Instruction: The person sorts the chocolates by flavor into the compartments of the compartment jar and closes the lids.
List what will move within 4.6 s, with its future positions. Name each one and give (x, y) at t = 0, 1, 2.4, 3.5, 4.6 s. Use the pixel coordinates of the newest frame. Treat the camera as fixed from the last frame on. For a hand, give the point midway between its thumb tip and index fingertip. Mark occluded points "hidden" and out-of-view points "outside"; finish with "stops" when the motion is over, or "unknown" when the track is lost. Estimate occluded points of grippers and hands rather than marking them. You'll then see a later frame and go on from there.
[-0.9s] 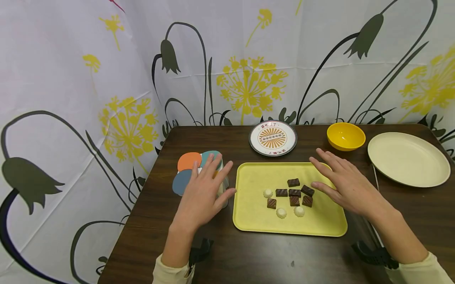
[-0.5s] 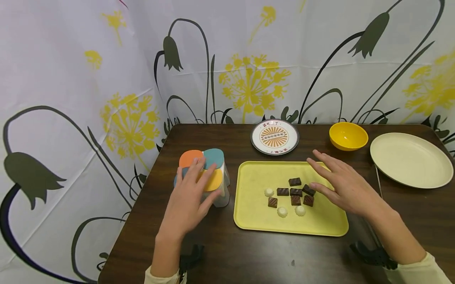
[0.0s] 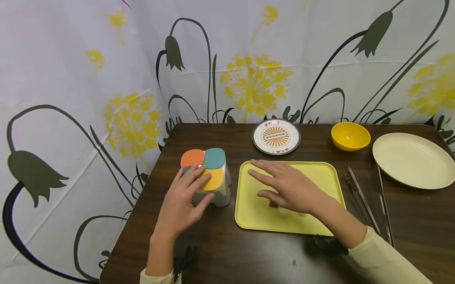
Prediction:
yellow jar lid: (213, 179) (211, 181) (211, 180) (207, 177) (207, 169)
left hand: (203, 184) (205, 180) (205, 179) (206, 175) (200, 168)
right hand: (245, 182) (210, 185) (209, 179) (205, 175) (212, 172)

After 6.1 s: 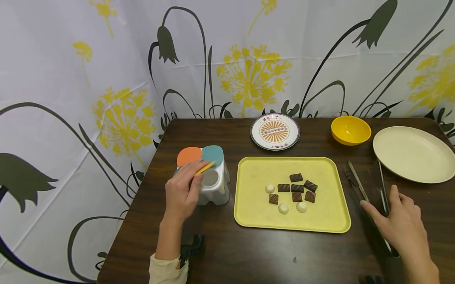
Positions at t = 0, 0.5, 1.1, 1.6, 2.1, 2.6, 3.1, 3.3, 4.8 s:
metal tongs: (375, 203) (375, 202) (379, 197) (369, 187) (343, 192) (342, 194) (340, 195) (340, 194) (283, 181)
dark rectangular chocolate: (311, 186) (311, 186) (311, 186) (311, 186) (311, 186) (311, 186) (313, 182) (314, 181) (251, 172)
right hand: (368, 192) (366, 195) (370, 194) (359, 187) (337, 193) (335, 195) (334, 195) (334, 194) (281, 183)

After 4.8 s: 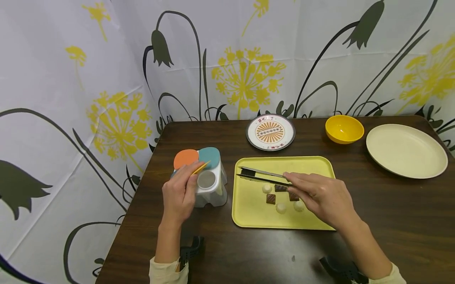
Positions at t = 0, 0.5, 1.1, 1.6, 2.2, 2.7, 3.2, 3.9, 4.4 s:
metal tongs: (279, 179) (248, 178) (237, 179) (236, 179) (248, 178) (304, 174) (322, 179) (319, 181) (319, 183)
dark rectangular chocolate: (248, 173) (216, 176) (208, 178) hidden hidden hidden hidden hidden hidden
right hand: (278, 183) (245, 181) (237, 180) (236, 181) (249, 179) (296, 176) (315, 182) (313, 183) (312, 185)

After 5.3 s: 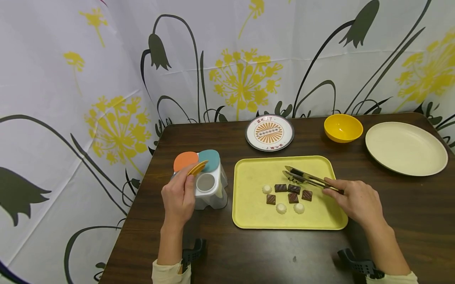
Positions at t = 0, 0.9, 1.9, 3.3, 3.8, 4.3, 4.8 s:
metal tongs: (321, 183) (314, 172) (242, 181) (258, 170) (298, 170) (307, 184) (305, 187)
dark rectangular chocolate: (296, 173) (289, 160) (215, 180) hidden hidden hidden hidden
right hand: (313, 184) (310, 176) (242, 183) (258, 173) (295, 172) (302, 186) (299, 188)

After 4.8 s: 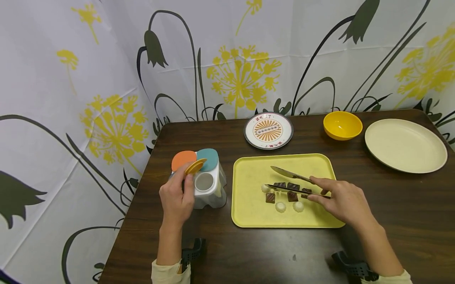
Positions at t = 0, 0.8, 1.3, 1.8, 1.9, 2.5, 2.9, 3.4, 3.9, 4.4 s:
metal tongs: (304, 185) (304, 186) (304, 186) (305, 182) (305, 181) (307, 181) (312, 185) (320, 187) (320, 185) (318, 179)
right hand: (298, 187) (297, 188) (298, 187) (300, 184) (301, 183) (301, 183) (307, 187) (315, 190) (317, 188) (315, 182)

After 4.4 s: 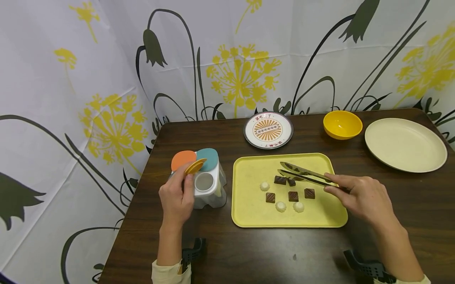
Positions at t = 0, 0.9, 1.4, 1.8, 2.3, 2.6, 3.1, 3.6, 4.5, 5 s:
metal tongs: (318, 178) (320, 183) (320, 181) (314, 176) (272, 178) (245, 176) (235, 177) (233, 179) (256, 173) (301, 172)
dark rectangular chocolate: (291, 182) (295, 177) (295, 175) (285, 166) (243, 173) (218, 172) (207, 175) (204, 176) hidden hidden
right hand: (315, 182) (315, 186) (317, 184) (312, 181) (275, 182) (250, 180) (236, 179) (233, 179) (255, 175) (296, 174)

